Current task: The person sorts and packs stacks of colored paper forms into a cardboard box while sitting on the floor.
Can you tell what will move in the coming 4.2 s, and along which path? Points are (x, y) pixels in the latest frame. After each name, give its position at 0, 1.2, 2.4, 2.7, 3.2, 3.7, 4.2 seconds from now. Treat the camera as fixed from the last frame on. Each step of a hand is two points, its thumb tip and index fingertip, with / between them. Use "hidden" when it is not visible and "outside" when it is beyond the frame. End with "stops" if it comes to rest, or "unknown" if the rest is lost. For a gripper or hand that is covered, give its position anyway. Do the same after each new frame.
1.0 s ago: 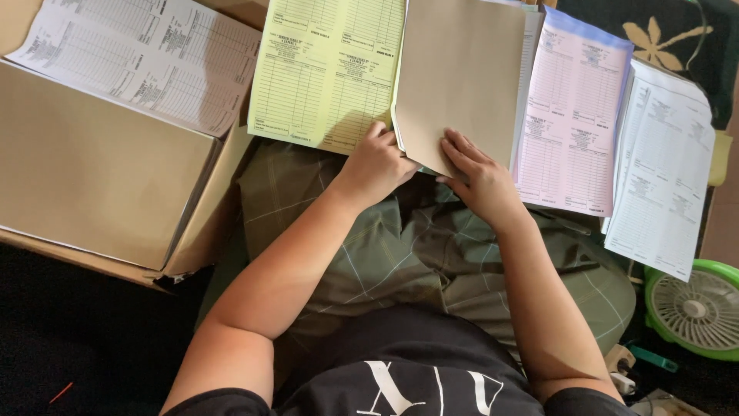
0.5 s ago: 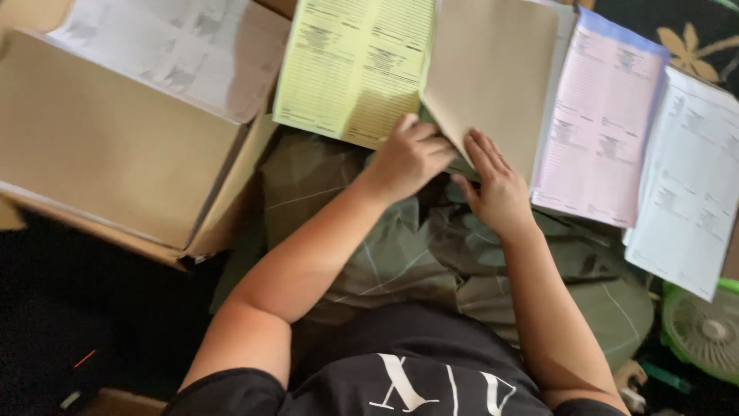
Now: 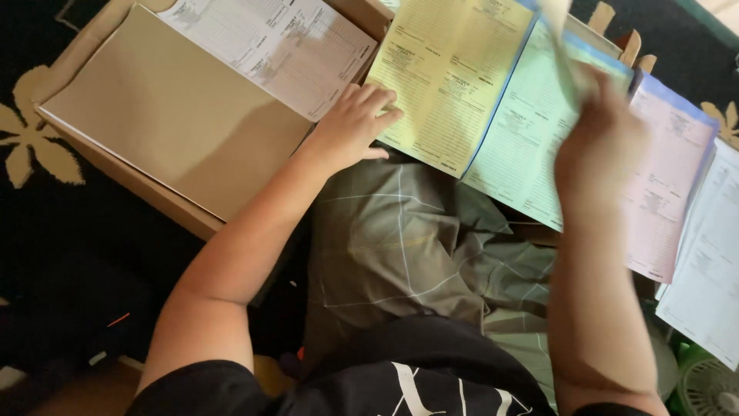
bundle of forms with brown paper cover: (562, 46) hidden (682, 191) (679, 185) (583, 109) (563, 128) (649, 90)
left hand: (384, 151)/(397, 111) (696, 314)/(701, 311) (591, 255)/(595, 238) (628, 238)/(633, 236) (497, 204)/(504, 184) (501, 182)/(495, 189) (416, 139)/(424, 105)

